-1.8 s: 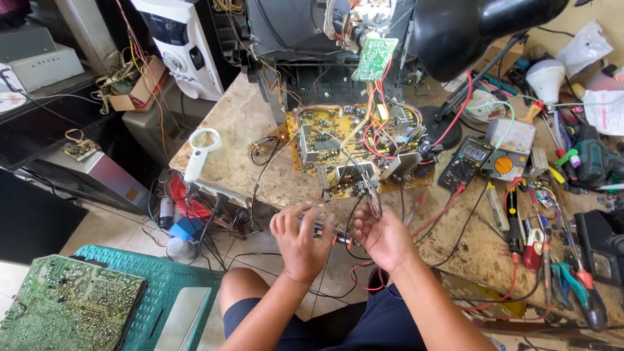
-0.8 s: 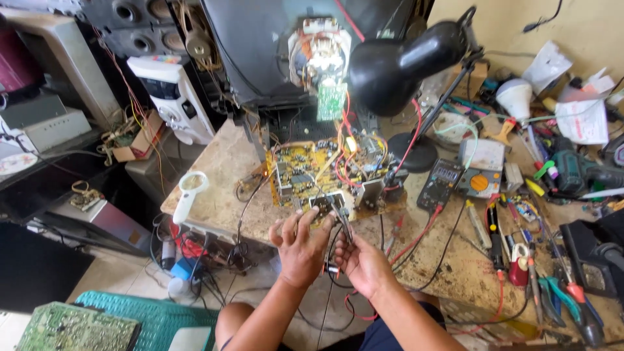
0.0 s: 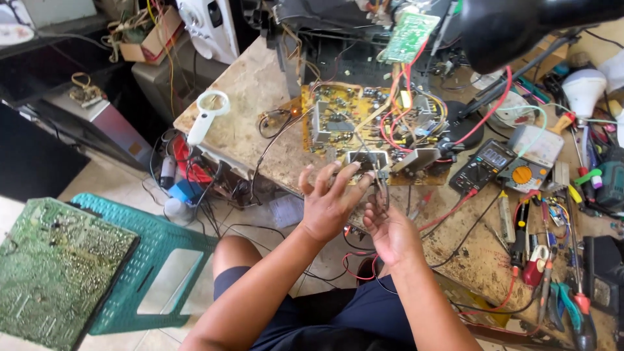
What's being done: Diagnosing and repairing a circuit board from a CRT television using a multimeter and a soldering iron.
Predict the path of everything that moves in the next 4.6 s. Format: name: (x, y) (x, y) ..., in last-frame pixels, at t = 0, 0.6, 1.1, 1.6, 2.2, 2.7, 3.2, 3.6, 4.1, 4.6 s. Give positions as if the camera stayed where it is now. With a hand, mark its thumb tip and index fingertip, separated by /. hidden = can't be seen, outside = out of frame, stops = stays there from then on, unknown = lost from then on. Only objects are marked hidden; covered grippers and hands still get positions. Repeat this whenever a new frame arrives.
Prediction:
right hand: (383, 199)/(371, 200) (389, 201)/(379, 201) (390, 205)/(379, 204) (386, 198)/(374, 201) (384, 208)/(373, 212) (384, 203)/(374, 209) (389, 206)/(374, 210) (394, 205)/(378, 207) (393, 201)/(380, 201) (386, 199)/(377, 198)

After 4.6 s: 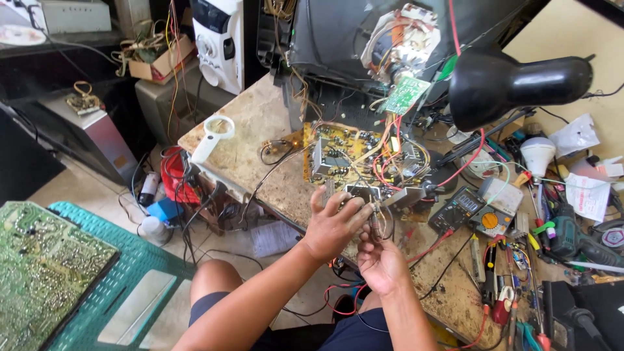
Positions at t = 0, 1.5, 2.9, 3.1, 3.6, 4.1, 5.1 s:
left hand: (358, 216)/(369, 207) (242, 283)/(228, 261) (248, 275)/(238, 259) (249, 276)/(237, 258) (245, 276)/(233, 261) (246, 274)/(233, 260) (210, 227)/(208, 223)
right hand: (374, 230)/(366, 228) (339, 313)/(333, 317) (406, 316)/(406, 316) (447, 298)/(459, 292) (437, 293)/(443, 283) (443, 290)/(448, 283) (456, 284)/(458, 281)

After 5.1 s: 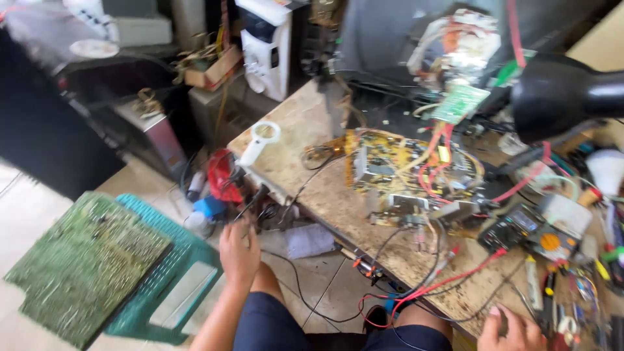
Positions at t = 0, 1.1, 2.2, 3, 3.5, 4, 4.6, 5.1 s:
black power plug with cord: (259, 197) (258, 194) (284, 301) (282, 288) (281, 278) stops
left hand: (248, 228)/(247, 223) (262, 194)/(257, 194) (288, 297)/(284, 289) (411, 235)/(420, 225) (419, 238)/(421, 225) (411, 226)/(414, 224) stops
right hand: (501, 308)/(504, 306) (499, 309)/(503, 304) (413, 251)/(404, 243) (418, 239)/(409, 245) (410, 247)/(409, 248) (415, 249)/(407, 247) (414, 245)/(404, 248) (412, 243)/(406, 247)

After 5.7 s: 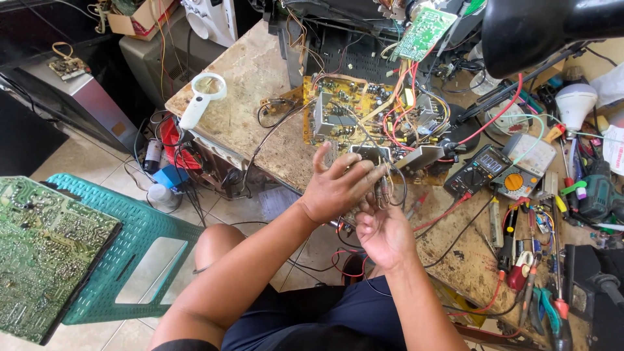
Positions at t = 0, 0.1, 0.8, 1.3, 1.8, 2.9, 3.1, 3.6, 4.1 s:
TV main circuit board (yellow top, green underside): (378, 124) (378, 124) (378, 124) (378, 124) (378, 124) (386, 137) (388, 137) (373, 136) (369, 138)
bunch of RCA cable plugs: (385, 189) (382, 189) (379, 192) (380, 194) (337, 186) stops
left hand: (368, 175)/(380, 171) (365, 172)/(379, 172) (366, 177)/(372, 182) (364, 182)/(375, 179) (319, 176)/(324, 151) (280, 108)/(285, 115) (271, 96)/(278, 98) (267, 80)/(267, 80) (271, 82)/(271, 82)
right hand: (380, 197)/(372, 200) (381, 198)/(372, 200) (382, 194)/(372, 197) (388, 194)/(375, 199) (474, 173)/(468, 165) (460, 170)/(464, 166) (464, 187)/(466, 176) (455, 192)/(457, 186) (441, 201)/(450, 192)

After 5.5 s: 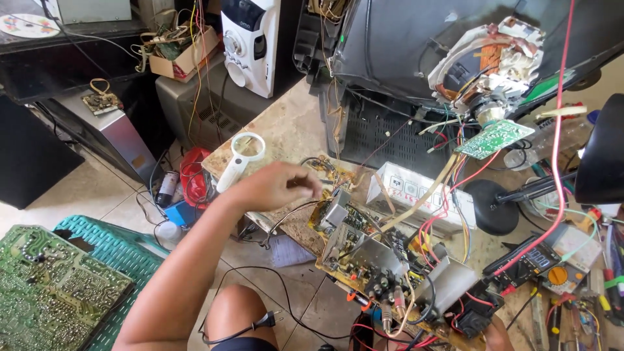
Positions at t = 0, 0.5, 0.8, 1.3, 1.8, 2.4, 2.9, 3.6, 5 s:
TV main circuit board (yellow top, green underside): (405, 268) (394, 270) (393, 265) (395, 263) (397, 264) (367, 258) (379, 259) (382, 260) (425, 261)
left hand: (310, 193)/(320, 195) (328, 189)/(330, 197) (329, 186)/(329, 194) (326, 185)/(330, 189) (326, 182)/(329, 183) (330, 181)/(327, 189) (326, 184)/(322, 188) (331, 184)/(325, 188) (324, 220)/(325, 213)
right hand: (460, 329)/(461, 302) (435, 340)/(450, 303) (466, 315)/(460, 299) (460, 308)/(455, 289) (452, 326)/(465, 303) (427, 324)/(423, 301) (440, 316)/(449, 314) (448, 313)/(452, 315) (509, 289)/(504, 282)

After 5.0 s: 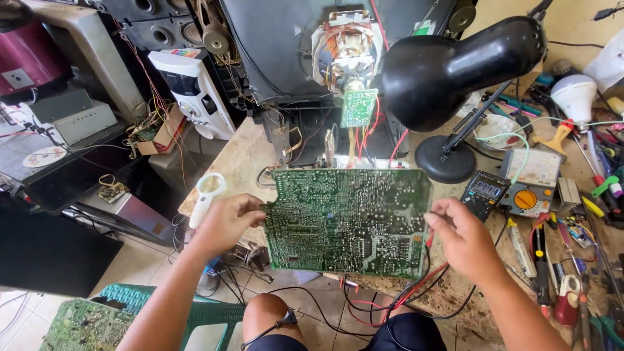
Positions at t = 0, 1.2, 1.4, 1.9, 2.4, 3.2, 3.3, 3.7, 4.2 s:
TV main circuit board (yellow top, green underside): (348, 220) (359, 198) stops
red-lead analog multimeter probe: hidden (590, 316) (590, 316) (584, 307) (613, 327) (517, 350) (500, 350) outside (544, 329)
black-lead analog multimeter probe: hidden hidden hidden hidden (598, 308) (499, 342) outside (445, 307) (452, 311)
left hand: (261, 216)/(263, 210) (285, 260)/(276, 256) (356, 322)/(347, 306) (403, 349)/(402, 336) (487, 311)/(486, 292) (490, 321)/(505, 307) (485, 324)/(500, 312) (471, 305)/(466, 293) (469, 305)/(463, 295)
right hand: (432, 220)/(428, 216) (579, 334)/(583, 327) (597, 344)/(607, 344) (572, 310)/(590, 314) (601, 329)/(609, 329) outside outside/(498, 347) outside/(548, 350) (517, 314)/(512, 300)

